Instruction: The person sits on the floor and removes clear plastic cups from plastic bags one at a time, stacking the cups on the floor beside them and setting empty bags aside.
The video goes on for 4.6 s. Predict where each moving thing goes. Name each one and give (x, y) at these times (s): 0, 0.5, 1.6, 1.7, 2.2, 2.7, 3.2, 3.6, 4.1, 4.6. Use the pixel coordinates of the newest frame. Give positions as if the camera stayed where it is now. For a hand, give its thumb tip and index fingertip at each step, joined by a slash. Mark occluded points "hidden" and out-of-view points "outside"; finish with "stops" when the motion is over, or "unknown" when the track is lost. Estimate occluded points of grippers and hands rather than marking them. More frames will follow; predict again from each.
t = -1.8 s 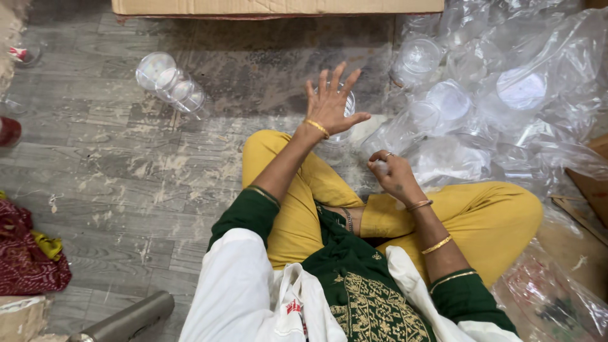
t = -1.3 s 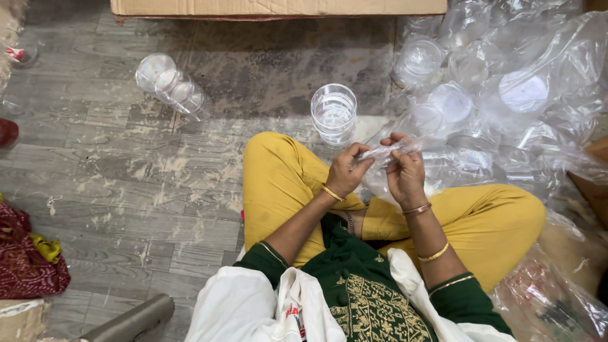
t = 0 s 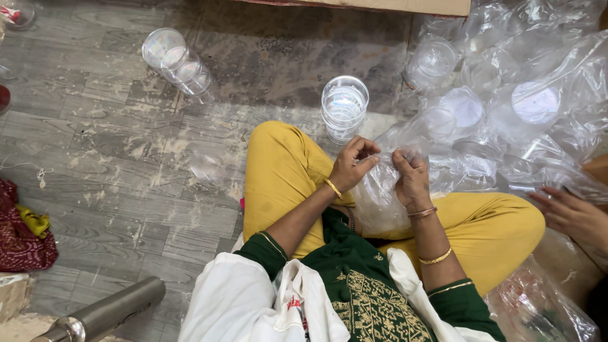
left hand: (379, 160)/(377, 152) (384, 165)/(379, 158) (383, 156)/(379, 160) (383, 156)/(382, 160) (381, 149)/(376, 157) (386, 162)/(383, 160) (384, 157)/(380, 159) (392, 171)/(392, 164) (369, 141)/(368, 155) (376, 149)/(379, 152)

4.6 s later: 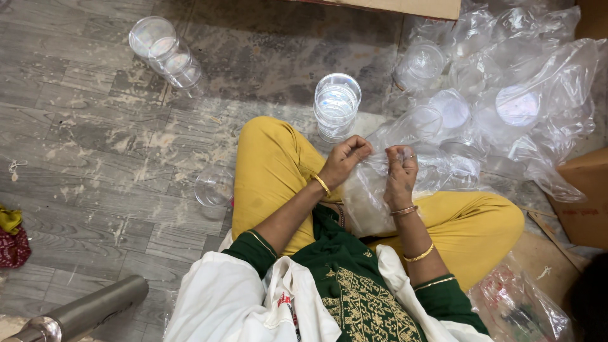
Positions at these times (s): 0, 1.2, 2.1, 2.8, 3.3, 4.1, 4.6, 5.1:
clear plastic bag: (368, 195) (366, 197) (365, 197) (365, 191) (367, 191) (381, 169) (371, 173) (366, 201)
left hand: (366, 148)/(369, 151) (370, 155)/(370, 157) (370, 154)/(370, 159) (359, 139)/(356, 151) (362, 144)/(362, 149) (341, 119)/(339, 133) (333, 119)/(341, 125) (322, 128)/(323, 129)
right hand: (392, 149)/(392, 151) (384, 154)/(388, 149) (390, 150)/(392, 154) (383, 153)/(386, 151) (392, 150)/(389, 154) (408, 132)/(422, 122) (429, 118)/(420, 116) (407, 138)/(407, 140)

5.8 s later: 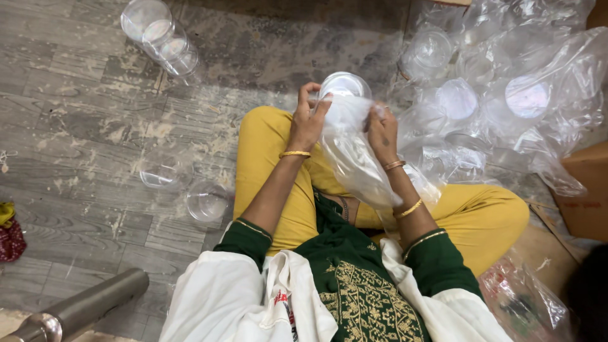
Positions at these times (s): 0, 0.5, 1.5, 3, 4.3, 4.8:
clear plastic bag: (356, 152) (376, 187) (484, 149) stops
clear plastic bag: hidden hidden hidden (386, 134) (402, 147) (395, 143)
clear plastic cup: (344, 97) (354, 213) (480, 136) stops
clear plastic cup: (207, 203) (207, 203) (207, 203) (207, 203) (352, 75) (349, 72)
clear plastic cup: (161, 175) (161, 175) (167, 174) (343, 87) stops
left hand: (330, 98)/(321, 88) (382, 194)/(385, 188) (203, 167)/(164, 143) (235, 148)/(216, 124) (365, 105)/(368, 43) (382, 157)/(384, 144)
right hand: (370, 103)/(365, 103) (416, 123)/(414, 123) (546, 118)/(536, 137) (369, 148)/(385, 122) (394, 144)/(396, 143) (396, 151)/(393, 141)

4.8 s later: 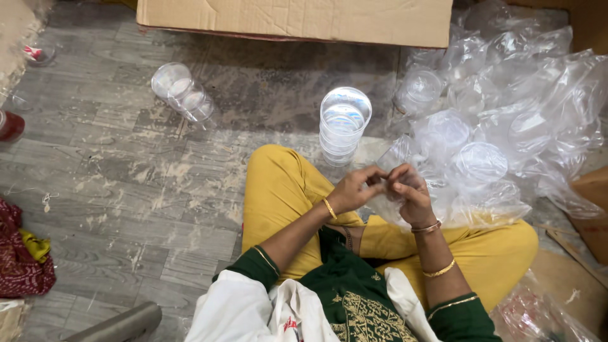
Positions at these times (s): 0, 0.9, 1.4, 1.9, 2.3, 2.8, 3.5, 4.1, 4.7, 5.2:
clear plastic bag: (485, 185) (485, 185) (485, 185) (485, 185) (485, 185) (485, 185) (485, 185) (485, 185) (485, 185) (507, 179)
clear plastic bag: (397, 176) (385, 197) (382, 200) (371, 204) (355, 206) (348, 194) (373, 232) (543, 107) (501, 94) hidden
clear plastic cup: (481, 162) (481, 162) (481, 162) (481, 162) (481, 162) (481, 162) (481, 162) (481, 162) (481, 162) (510, 167)
clear plastic cup: (345, 113) (345, 113) (345, 113) (345, 113) (345, 113) (345, 119) (349, 257) (530, 100) hidden hidden
left hand: (385, 190)/(387, 177) (374, 181)/(372, 178) (373, 179)/(371, 186) (358, 175)/(361, 179) (338, 152)/(332, 141) (334, 135)/(316, 117) (377, 242)/(379, 237) (362, 187)/(365, 181) (365, 195)/(368, 192) (360, 197)/(362, 194)
right hand: (398, 184)/(395, 174) (388, 179)/(391, 172) (383, 182)/(390, 182) (400, 174)/(390, 177) (405, 162)/(413, 163) (374, 137)/(370, 132) (393, 157)/(393, 159) (599, 124)/(592, 122) (381, 185)/(384, 154) (441, 153)/(423, 125)

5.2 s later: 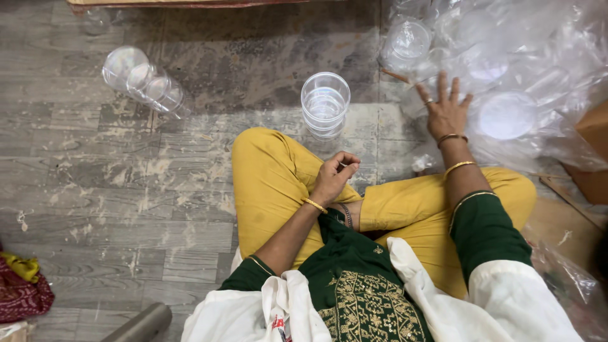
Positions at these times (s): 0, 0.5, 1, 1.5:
clear plastic bag: (503, 128) (526, 145) stops
clear plastic cup: (505, 116) (525, 131) stops
left hand: (357, 166)/(357, 163) (363, 184)/(359, 175) (358, 198)/(357, 183) (355, 206)/(354, 195)
right hand: (433, 109)/(413, 81) (394, 142)/(399, 118) (358, 198)/(357, 181) (356, 215)/(360, 201)

